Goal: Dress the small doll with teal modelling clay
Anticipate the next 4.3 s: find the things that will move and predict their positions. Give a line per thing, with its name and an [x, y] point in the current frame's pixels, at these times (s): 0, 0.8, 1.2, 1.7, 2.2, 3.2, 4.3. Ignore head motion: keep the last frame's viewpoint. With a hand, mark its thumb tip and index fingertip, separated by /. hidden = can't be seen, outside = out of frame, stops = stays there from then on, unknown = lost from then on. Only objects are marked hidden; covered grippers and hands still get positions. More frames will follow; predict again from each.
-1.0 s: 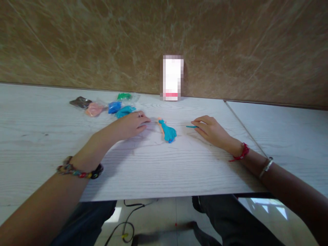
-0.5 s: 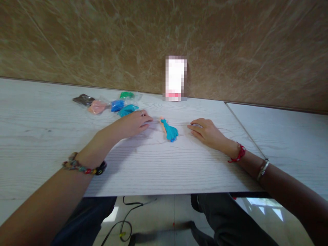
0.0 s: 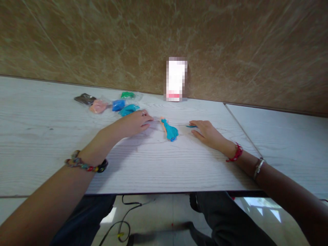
rolled teal clay strip: [192, 126] [191, 127] [191, 127] [190, 127] [192, 129] [177, 128] [189, 132]
left hand: [149, 124]/[153, 122] [149, 123]/[153, 121] [149, 123]/[153, 122] [149, 124]/[153, 122] [149, 124]/[153, 122] [149, 124]/[153, 122] [160, 125]/[162, 126]
right hand: [192, 131]/[187, 125] [192, 133]/[188, 126] [193, 133]/[187, 131] [194, 133]/[187, 129] [195, 134]/[189, 129] [179, 132]/[180, 133] [194, 134]/[190, 133]

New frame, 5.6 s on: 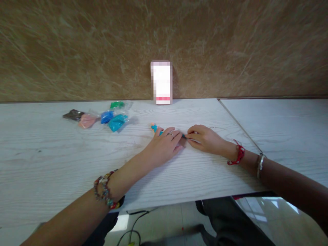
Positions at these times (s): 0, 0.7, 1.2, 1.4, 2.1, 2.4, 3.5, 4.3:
left hand: [182, 146]/[182, 137] [186, 150]/[185, 139] [186, 149]/[185, 139] [184, 149]/[184, 138] [163, 130]/[163, 122] [164, 130]/[164, 126] [169, 134]/[171, 130] [178, 143]/[181, 139]

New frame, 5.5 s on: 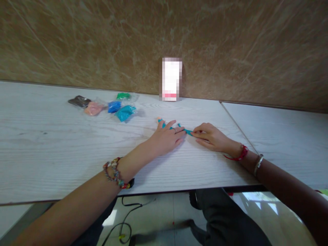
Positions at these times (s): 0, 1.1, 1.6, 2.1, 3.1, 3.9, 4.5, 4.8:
rolled teal clay strip: [187, 131] [186, 131] [188, 129] [185, 130] [192, 133] [193, 135] [166, 128] [161, 128]
left hand: [183, 139]/[187, 135] [172, 121]/[173, 115] [161, 113]/[161, 109] [146, 108]/[145, 108] [148, 110]/[147, 111] [149, 111]/[148, 111] [163, 117]/[165, 118] [162, 119]/[163, 118]
right hand: [197, 141]/[190, 136] [194, 142]/[186, 131] [196, 135]/[188, 130] [194, 140]/[186, 135] [201, 136]/[198, 137] [196, 138]/[193, 135] [166, 134]/[167, 132] [161, 134]/[161, 132]

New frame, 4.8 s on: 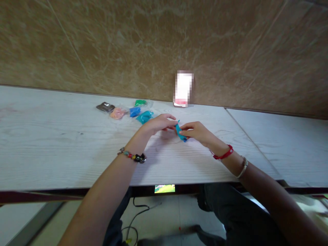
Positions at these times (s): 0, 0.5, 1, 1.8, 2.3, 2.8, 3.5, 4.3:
left hand: [178, 122]/[178, 121] [178, 126]/[178, 120] [180, 127]/[183, 122] [179, 127]/[180, 122] [175, 136]/[172, 119] stops
right hand: [179, 134]/[178, 133] [186, 123]/[185, 127] [187, 122]/[186, 126] [178, 124]/[179, 127] [176, 124]/[177, 127] stops

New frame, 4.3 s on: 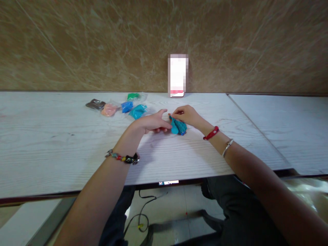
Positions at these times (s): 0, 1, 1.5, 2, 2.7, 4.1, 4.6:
left hand: [172, 129]/[168, 111] [174, 131]/[170, 112] [174, 130]/[168, 110] [175, 127]/[168, 110] [174, 127]/[167, 110] [171, 126]/[173, 127] [166, 131]/[171, 132]
right hand: [172, 116]/[172, 118] [172, 118]/[172, 119] [173, 119]/[173, 119] [173, 119]/[173, 118] [176, 117]/[171, 119] [191, 108]/[184, 109] [190, 108]/[184, 108]

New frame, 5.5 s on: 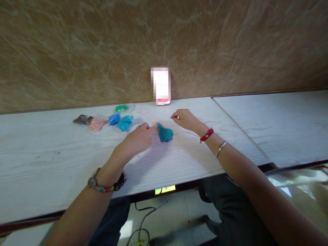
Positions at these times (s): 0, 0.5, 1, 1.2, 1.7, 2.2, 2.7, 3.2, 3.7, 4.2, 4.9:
bag of teal clay: [125, 123] [125, 123] [127, 121] [125, 120] [134, 121] [143, 121] [143, 122] [143, 122] [143, 124] [145, 122] [133, 120]
left hand: [148, 134]/[157, 127] [144, 122]/[150, 115] [129, 125]/[128, 110] [127, 123]/[127, 108] [138, 123]/[137, 105] [147, 123]/[147, 102] [146, 124]/[146, 101] [146, 123]/[145, 101] [146, 126]/[145, 103] [148, 125]/[146, 99] [136, 123]/[129, 100]
right hand: [174, 118]/[170, 120] [166, 141]/[165, 125] [156, 114]/[153, 114] [142, 116]/[138, 117] [140, 118]/[137, 116] [147, 118]/[148, 117] [145, 119]/[146, 119] [149, 116]/[151, 122] [148, 124]/[147, 123] [150, 116]/[150, 119] [170, 88]/[166, 91]

